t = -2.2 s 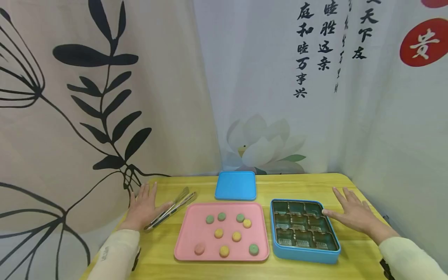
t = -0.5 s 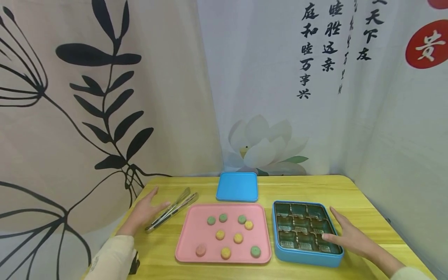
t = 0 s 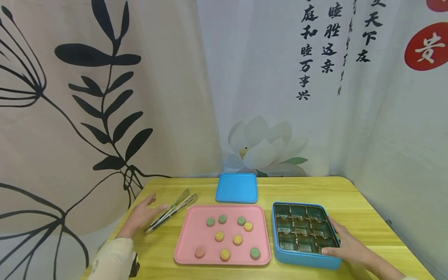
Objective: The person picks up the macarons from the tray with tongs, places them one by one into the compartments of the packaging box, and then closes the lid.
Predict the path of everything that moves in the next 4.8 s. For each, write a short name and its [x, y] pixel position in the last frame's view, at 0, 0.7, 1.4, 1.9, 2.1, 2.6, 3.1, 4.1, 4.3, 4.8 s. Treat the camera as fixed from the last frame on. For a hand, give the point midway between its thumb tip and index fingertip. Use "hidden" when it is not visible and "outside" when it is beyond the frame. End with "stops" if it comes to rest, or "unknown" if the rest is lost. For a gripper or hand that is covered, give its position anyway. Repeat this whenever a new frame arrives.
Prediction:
metal tongs: [171, 211] [171, 211] [172, 210] [173, 209] [173, 209] [170, 203] [171, 199] [176, 218] [179, 221] [183, 226]
left hand: [157, 198] [158, 208] [161, 215] [163, 218] [162, 218] [158, 212] [157, 208] [161, 225] [163, 229] [167, 234]

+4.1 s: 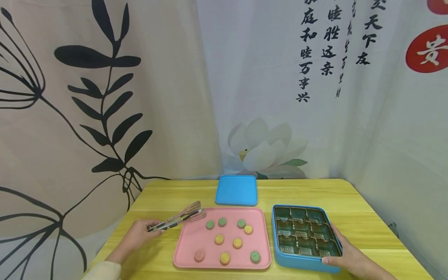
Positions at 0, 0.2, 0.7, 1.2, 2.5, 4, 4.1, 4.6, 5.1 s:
metal tongs: [176, 220] [178, 224] [182, 229] [183, 231] [182, 230] [210, 214] [214, 212] [239, 215] [258, 229]
green macaron: [210, 225] [210, 225] [210, 225] [210, 225] [207, 222] [234, 207] [238, 206] [264, 211] [284, 229]
left hand: [160, 228] [162, 232] [166, 237] [168, 238] [167, 238] [194, 221] [198, 219] [221, 221] [237, 235]

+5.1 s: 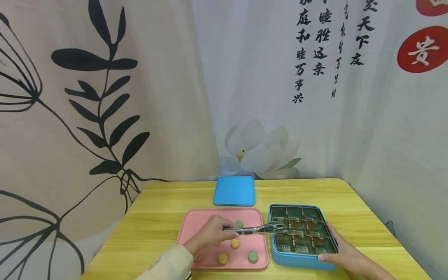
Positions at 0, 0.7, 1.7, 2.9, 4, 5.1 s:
metal tongs: [255, 229] [257, 232] [225, 211] [193, 217] [196, 226] [195, 227]
green macaron: [281, 228] [282, 248] stops
left hand: [234, 235] [237, 238] [209, 217] [179, 224] [181, 233] [179, 234]

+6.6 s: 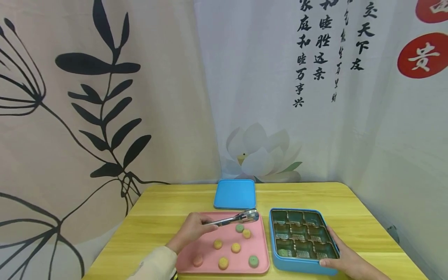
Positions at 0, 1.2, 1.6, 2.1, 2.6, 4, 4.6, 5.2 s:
metal tongs: [230, 220] [278, 238] [278, 238] [263, 223] [235, 215] [189, 233] [189, 244] [191, 248]
green macaron: [253, 215] [303, 241] [302, 254] stops
left hand: [214, 227] [256, 242] [256, 241] [243, 230] [218, 220] [171, 239] [171, 251] [172, 255]

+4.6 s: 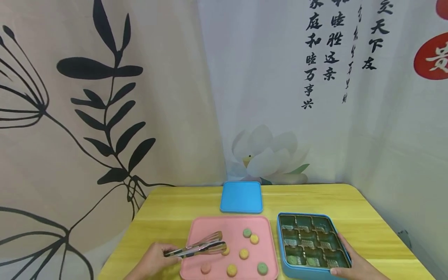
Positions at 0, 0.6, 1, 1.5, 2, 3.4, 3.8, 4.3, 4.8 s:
metal tongs: [195, 249] [197, 253] [198, 253] [197, 251] [198, 248] [230, 229] [250, 228] [276, 234] [300, 246]
yellow macaron: [225, 250] [225, 250] [225, 250] [223, 247] [222, 243] [254, 224] [275, 225] [300, 232] [325, 248]
left hand: [178, 256] [178, 260] [180, 261] [180, 259] [181, 256] [213, 235] [233, 234] [255, 239] [277, 248]

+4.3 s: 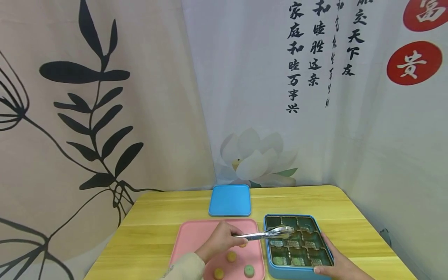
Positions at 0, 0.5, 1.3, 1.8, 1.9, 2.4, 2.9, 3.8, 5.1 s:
metal tongs: [263, 235] [287, 246] [292, 246] [276, 237] [271, 235] [246, 224] [218, 226] [182, 241] [163, 271]
yellow macaron: [287, 233] [311, 247] [316, 262] stops
left hand: [243, 241] [264, 249] [269, 249] [255, 243] [251, 241] [228, 231] [201, 233] [164, 249] [142, 277]

